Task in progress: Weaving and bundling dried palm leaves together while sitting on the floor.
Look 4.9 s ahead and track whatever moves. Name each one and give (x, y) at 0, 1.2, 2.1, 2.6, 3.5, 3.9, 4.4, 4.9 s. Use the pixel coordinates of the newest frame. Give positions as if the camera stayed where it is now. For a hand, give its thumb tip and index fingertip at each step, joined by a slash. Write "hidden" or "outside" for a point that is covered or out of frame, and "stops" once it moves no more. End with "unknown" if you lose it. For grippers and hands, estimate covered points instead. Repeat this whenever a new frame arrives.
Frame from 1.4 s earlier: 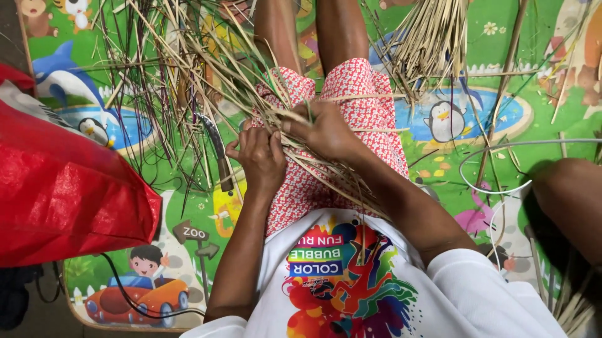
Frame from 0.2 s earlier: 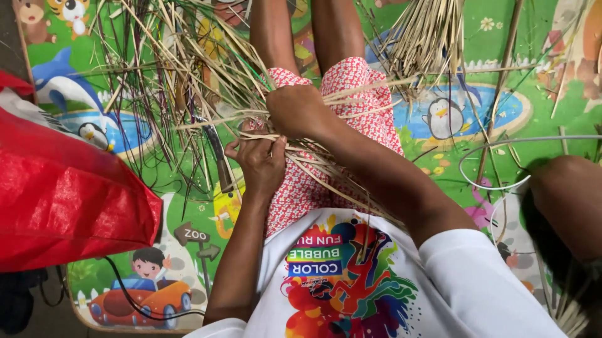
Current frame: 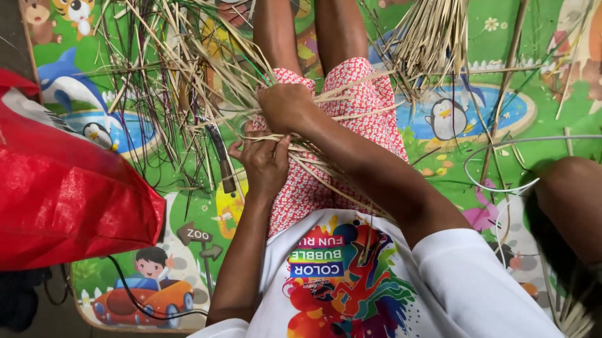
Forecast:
left hand: (287, 138)/(283, 148) (280, 130)/(277, 130) (291, 133)/(283, 145) (280, 128)/(276, 135) (277, 125)/(274, 125) (290, 126)/(282, 128) (279, 122)/(280, 125) (280, 124)/(281, 123)
right hand: (273, 112)/(274, 111) (288, 128)/(291, 120) (285, 118)/(276, 109) (272, 126)/(271, 116) (296, 134)/(303, 128) (288, 126)/(296, 124) (295, 129)/(297, 125) (298, 131)/(296, 124)

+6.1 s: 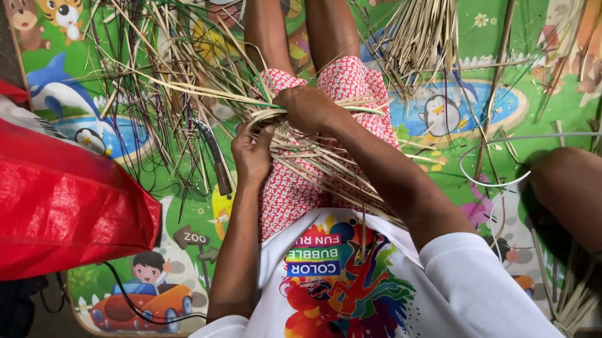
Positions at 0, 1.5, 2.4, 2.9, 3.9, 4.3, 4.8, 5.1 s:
partly woven bundle of tan and green palm strips: (279, 129) (283, 136) (279, 132) (286, 135) (289, 136) (289, 138) (287, 141) (285, 144)
left hand: (273, 131)/(270, 122) (266, 121)/(266, 127) (275, 126)/(264, 122) (274, 123)/(267, 123) (275, 125)/(277, 116) (285, 121)/(281, 121) (274, 122)/(280, 124) (283, 120)/(269, 118)
right hand: (288, 119)/(285, 113) (325, 58)/(326, 4) (258, 188)/(273, 141) (301, 182)/(331, 122) (293, 180)/(299, 127) (295, 164)/(304, 158) (298, 157)/(301, 145) (294, 162)/(300, 148)

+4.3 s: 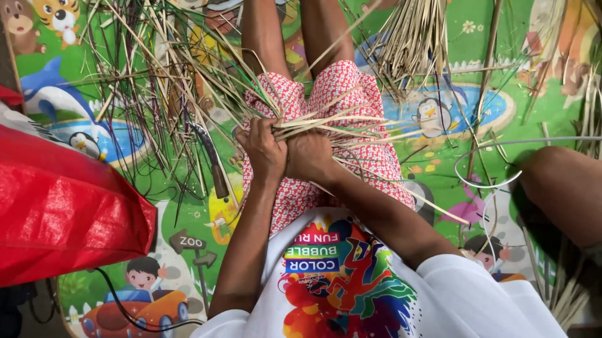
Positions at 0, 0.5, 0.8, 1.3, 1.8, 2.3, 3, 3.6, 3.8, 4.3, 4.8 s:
left hand: (281, 121)/(277, 120) (270, 121)/(277, 123) (279, 119)/(265, 117) (279, 135)/(275, 112) (269, 148)/(263, 140) (261, 138)/(260, 137) (271, 138)/(271, 139) (284, 141)/(284, 126) (280, 140)/(272, 126) (282, 136)/(274, 134) (277, 132)/(272, 127)
right hand: (291, 164)/(300, 158) (294, 157)/(297, 145) (291, 161)/(297, 148) (287, 155)/(290, 148) (281, 148)/(291, 141) (282, 151)/(291, 150) (279, 164)/(295, 127) (289, 148)/(296, 142) (290, 150)/(295, 143) (296, 149)/(300, 133) (297, 148)/(295, 133)

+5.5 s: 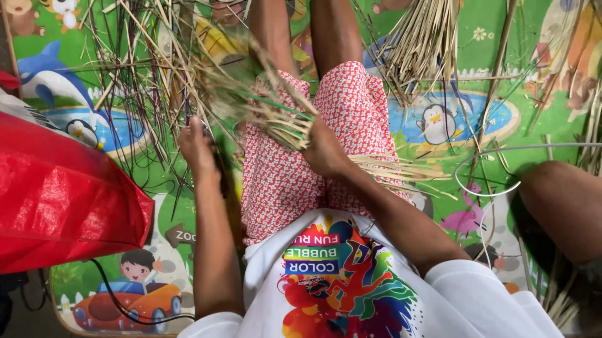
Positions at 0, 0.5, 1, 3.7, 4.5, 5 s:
partly woven bundle of tan and green palm strips: (301, 136) (321, 175) (315, 155) (328, 158) (330, 157) (331, 152)
left hand: (194, 112)/(198, 125) (299, 189)/(296, 154) (251, 86)/(270, 97) (291, 85)/(302, 91) (293, 86)/(303, 93) (293, 80)/(303, 87)
right hand: (296, 146)/(299, 124) (308, 184)/(308, 167) (319, 168)/(321, 139) unknown

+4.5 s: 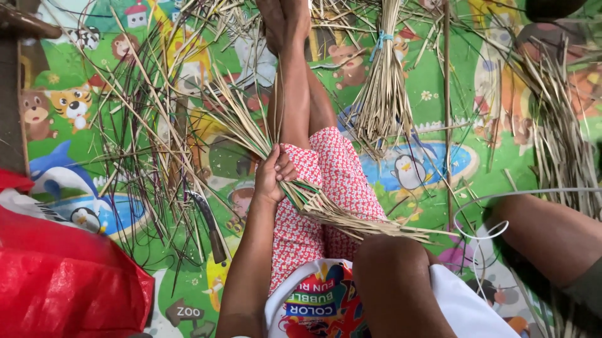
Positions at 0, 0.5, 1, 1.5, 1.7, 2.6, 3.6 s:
partly woven bundle of tan and green palm strips: (312, 202) (313, 197) (312, 197) (301, 180) (301, 175) (290, 190) (291, 183)
left hand: (274, 146)/(282, 151) (273, 142)/(282, 146) (274, 141)/(283, 146) (261, 114)/(272, 118) (257, 105)/(268, 111) (201, 85)/(175, 100) (302, 180)/(295, 162)

